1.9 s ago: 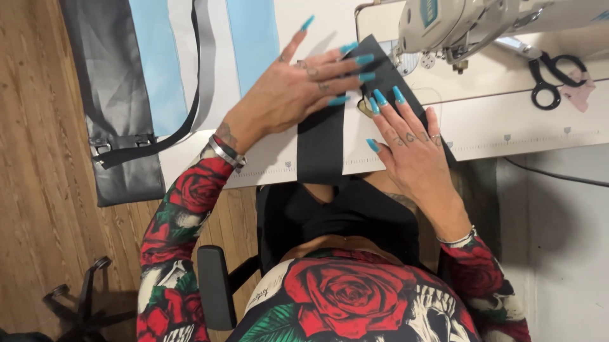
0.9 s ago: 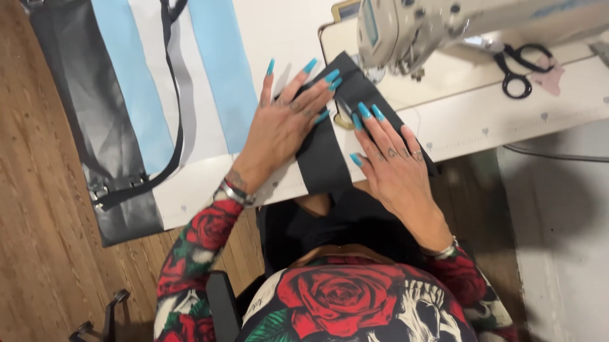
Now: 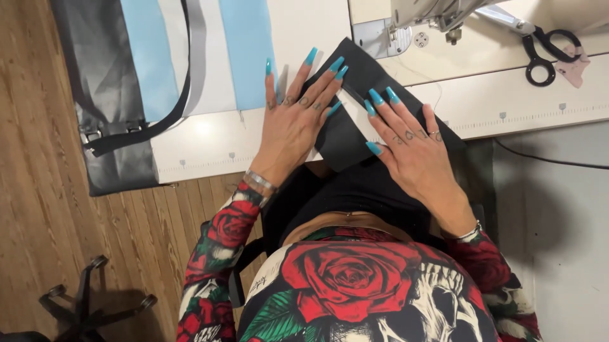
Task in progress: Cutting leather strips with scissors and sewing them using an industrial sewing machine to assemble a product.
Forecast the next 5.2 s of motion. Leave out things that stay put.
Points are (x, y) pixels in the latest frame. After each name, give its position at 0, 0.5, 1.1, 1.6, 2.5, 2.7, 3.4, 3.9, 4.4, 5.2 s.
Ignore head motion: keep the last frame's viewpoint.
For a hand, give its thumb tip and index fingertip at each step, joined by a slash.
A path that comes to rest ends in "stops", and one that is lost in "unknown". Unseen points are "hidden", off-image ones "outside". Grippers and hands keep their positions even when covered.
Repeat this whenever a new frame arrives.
black leather piece with zipper slit: (356, 105) (380, 86) (394, 75) (392, 76) (384, 79) stops
left hand: (329, 108)/(340, 77) (343, 58)/(354, 32) (369, 32)/(387, 10) (375, 27)/(394, 6) (365, 35)/(385, 9) (367, 35)/(386, 8) (370, 41)/(387, 15) stops
right hand: (376, 144)/(369, 115) (391, 99)/(385, 75) (393, 91)/(403, 63) (390, 93)/(404, 64) (370, 103)/(393, 82) (375, 100)/(395, 80) (373, 89)/(389, 68) (380, 83)/(396, 57) (375, 88)/(391, 62) (376, 86)/(394, 59)

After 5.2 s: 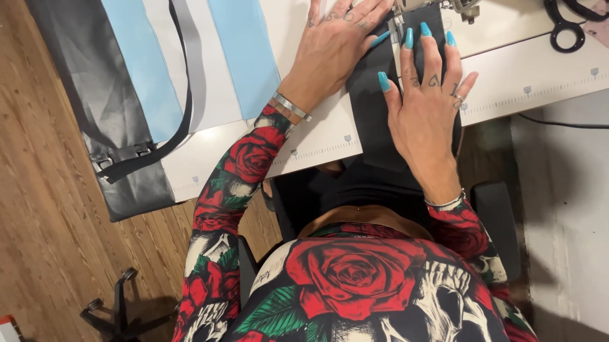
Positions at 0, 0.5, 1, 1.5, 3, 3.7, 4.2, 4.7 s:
black leather piece with zipper slit: (391, 65) (390, 69) (391, 67) (391, 67) (395, 99) stops
left hand: (372, 33)/outside (373, 35)/outside (370, 38)/outside (371, 38)/outside (337, 137)/(337, 121) (316, 143)/(310, 128) (288, 152)/(286, 139) (276, 153)/(274, 140)
right hand: (387, 80)/(405, 49) (381, 82)/(403, 51) (392, 81)/(405, 49) (391, 80)/(406, 50) (455, 41)/(456, 49) (429, 46)/(448, 60) (409, 27)/(424, 44) (435, 11)/(446, 24)

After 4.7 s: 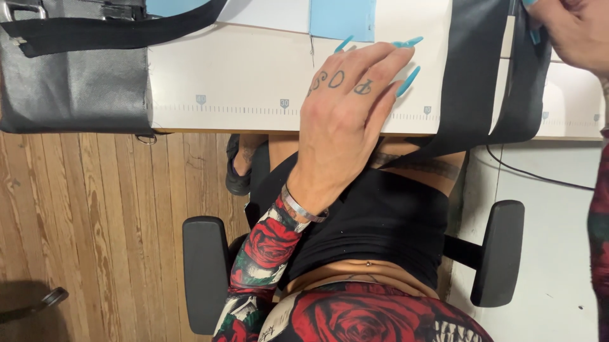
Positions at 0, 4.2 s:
left hand: (394, 76)/(405, 51) (466, 60)/(476, 43)
right hand: (533, 3)/(537, 23) (586, 30)/(565, 54)

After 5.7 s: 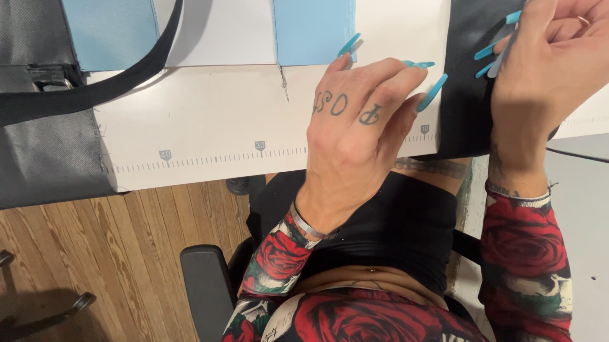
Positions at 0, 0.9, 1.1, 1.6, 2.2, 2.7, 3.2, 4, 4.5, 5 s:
metal tweezers: (505, 48) (514, 41) (520, 44) (556, 123) (550, 146) (581, 135) outside outside (600, 36) (606, 40)
left hand: (413, 89)/(419, 78) (409, 89)/(424, 72) (446, 74)/(452, 43) unknown
right hand: outside/(545, 16) (523, 7)/(521, 41) (532, 1)/(534, 37) (592, 131)/outside (604, 157)/(607, 169) outside outside outside outside outside/(575, 197)

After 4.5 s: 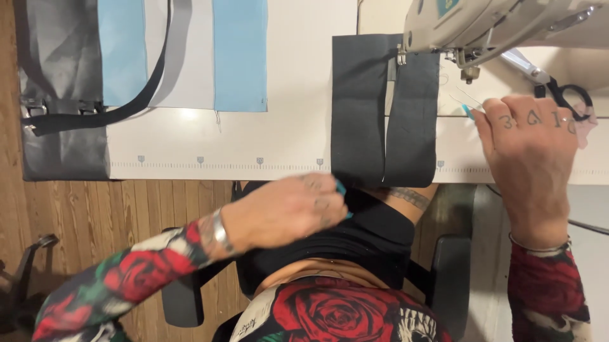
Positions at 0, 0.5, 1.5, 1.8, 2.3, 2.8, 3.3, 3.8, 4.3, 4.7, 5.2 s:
black-handled scissors: (540, 79) (540, 79) (552, 97) (589, 141) (449, 299) (460, 229) (579, 115) (569, 105) stops
left hand: (346, 220)/(328, 221) (352, 228)/(362, 225) (569, 186)/(540, 186) outside/(591, 219) (581, 237)/(542, 235) (515, 202)/(489, 204) (356, 123)/(359, 132) (320, 77)/(338, 89) (344, 37)/(351, 40) (360, 30)/(365, 32) (346, 20)/(354, 23)
right hand: (472, 107)/(495, 113) (385, 229)/(367, 209) (577, 145)/(603, 115) (606, 186)/outside outside/(407, 311) (435, 275)/(426, 269) (595, 152)/(608, 144) (347, 134)/(346, 101) (349, 122)/(347, 117) (397, 114)/(409, 115) (392, 84)/(405, 82)

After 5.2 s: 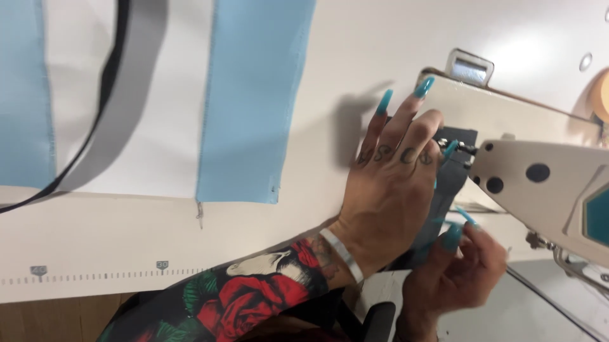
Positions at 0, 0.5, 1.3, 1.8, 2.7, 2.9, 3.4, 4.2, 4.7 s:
left hand: (435, 153)/(436, 151) (418, 240)/(415, 244) (447, 294)/(444, 284) (469, 261)/(427, 278) (431, 240)/(432, 265) (435, 226)/(438, 246) (426, 176)/(446, 177) (423, 164)/(433, 148) (425, 154)/(432, 149)
right hand: (457, 232)/(466, 226) (478, 244)/(437, 239) (487, 254)/(458, 278) (423, 285)/(402, 283) (481, 255)/(455, 253) (487, 266)/(457, 221) (458, 256)/(437, 244) (484, 241)/(482, 238) (478, 232)/(479, 230)

